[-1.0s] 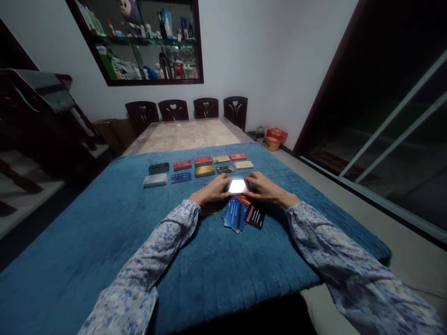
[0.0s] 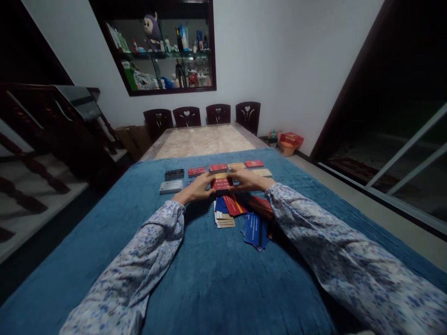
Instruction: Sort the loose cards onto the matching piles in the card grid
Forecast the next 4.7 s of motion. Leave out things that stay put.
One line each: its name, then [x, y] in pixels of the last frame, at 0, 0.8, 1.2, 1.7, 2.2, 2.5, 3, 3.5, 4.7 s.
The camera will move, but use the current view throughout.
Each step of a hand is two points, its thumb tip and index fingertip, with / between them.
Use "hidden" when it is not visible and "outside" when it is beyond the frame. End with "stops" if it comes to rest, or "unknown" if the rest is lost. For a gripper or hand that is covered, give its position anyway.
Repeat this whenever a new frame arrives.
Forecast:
red card: [221, 184] [201, 177] [197, 174] [195, 172] stops
left hand: [213, 190]/[218, 184] [196, 185]/[199, 180] [192, 182]/[193, 178] [190, 178]/[191, 177] [190, 178]/[192, 177] [190, 178]/[192, 176] [190, 179]/[192, 178] [189, 178]/[192, 177] [205, 184]/[211, 184]
right hand: [229, 189]/[230, 185] [211, 182]/[211, 178] [206, 179]/[206, 175] [203, 176]/[203, 172] [202, 175]/[204, 172] [203, 176]/[204, 173] [206, 175]/[203, 174] [205, 176]/[202, 173] [222, 175]/[220, 177]

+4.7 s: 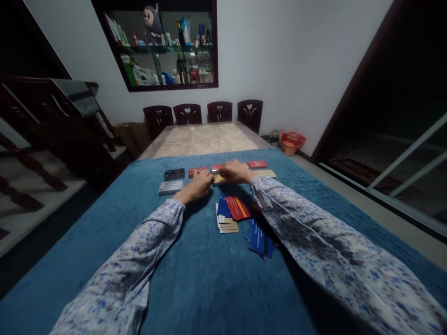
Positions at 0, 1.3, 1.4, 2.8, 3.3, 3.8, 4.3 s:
red card: [238, 207] [238, 207] [238, 207] [263, 204] [261, 198] [263, 194] [262, 191]
left hand: [206, 185]/[212, 185] [250, 206]/[256, 205] [251, 206]/[257, 206] [251, 203]/[251, 209] [250, 194]/[253, 199] [250, 191]/[257, 193] [248, 193]/[258, 185]
right hand: [224, 175]/[222, 178] [269, 199]/[264, 197] [270, 199]/[265, 198] [271, 209]/[266, 206] [270, 197]/[264, 197] [272, 195]/[261, 187] [272, 195]/[262, 185]

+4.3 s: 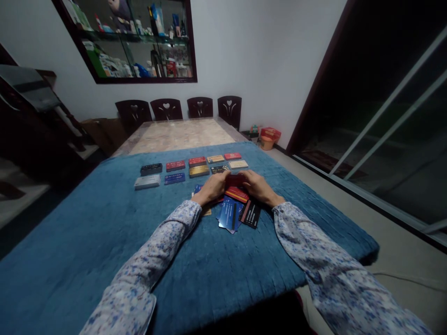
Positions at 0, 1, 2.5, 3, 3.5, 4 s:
red card: [235, 181] [233, 180] [205, 178] [189, 177] [179, 173] [175, 169]
left hand: [223, 183]/[231, 176] [225, 184]/[231, 174] [197, 185]/[201, 178] [183, 184]/[187, 177] [172, 181]/[176, 175] [168, 177]/[172, 172]
right hand: [244, 184]/[235, 176] [240, 186]/[232, 172] [213, 183]/[212, 178] [199, 182]/[199, 177] [190, 178]/[189, 173] [185, 173]/[184, 170]

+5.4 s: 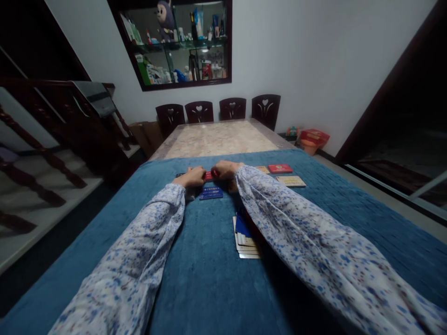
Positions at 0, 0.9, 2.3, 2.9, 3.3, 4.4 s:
black card: [325, 273] [325, 273] [325, 273] [330, 271] [310, 259] [242, 241]
bunch of blue cards: [294, 277] [294, 277] [294, 277] [312, 273] [287, 266] [239, 254]
left hand: [201, 181]/[204, 181] [202, 182]/[204, 180] [259, 225]/[268, 217] [308, 291]/[317, 265] [309, 300]/[308, 265] [213, 243]/[233, 235]
right hand: [220, 179]/[214, 177] [220, 179]/[212, 174] [280, 207]/[272, 202] [341, 273]/[296, 234] [317, 263]/[282, 233] [256, 244]/[242, 234]

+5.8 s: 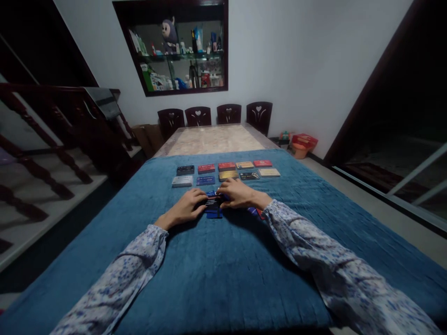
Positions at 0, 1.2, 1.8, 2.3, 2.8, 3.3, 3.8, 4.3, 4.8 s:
black card: [213, 202] [214, 201] [214, 195] [214, 190] [215, 189] [211, 192] stops
left hand: [205, 205]/[210, 202] [205, 201]/[210, 201] [202, 197]/[208, 196] [203, 198]/[209, 197] [205, 194]/[209, 190] [204, 193]/[206, 192] [198, 196]/[200, 193] [200, 202]/[205, 191] [201, 201]/[206, 188]
right hand: [220, 208]/[217, 197] [220, 196]/[218, 197] [224, 194]/[219, 193] [222, 186]/[220, 186] [220, 185]/[213, 182] [217, 193]/[211, 189] [221, 192]/[214, 187] [222, 195]/[211, 188] [223, 198]/[210, 187]

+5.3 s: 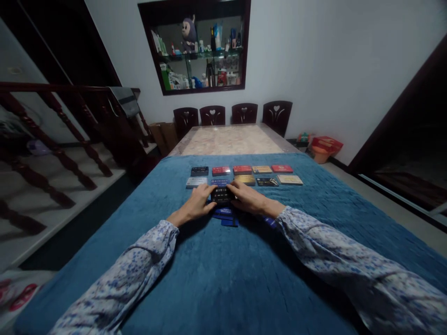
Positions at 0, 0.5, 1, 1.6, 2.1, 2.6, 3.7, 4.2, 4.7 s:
black card: [221, 195] [212, 186] [202, 173] stops
left hand: [214, 203]/[219, 188] [204, 193]/[210, 181] [195, 180]/[201, 172] [191, 175]/[196, 170] [192, 176]/[196, 174] [192, 176]/[197, 175] [193, 175]/[198, 172] [203, 185]/[208, 182] [211, 199]/[216, 195]
right hand: [233, 201]/[223, 192] [221, 192]/[218, 186] [213, 179]/[209, 174] [207, 175]/[204, 170] [209, 174]/[204, 172] unknown

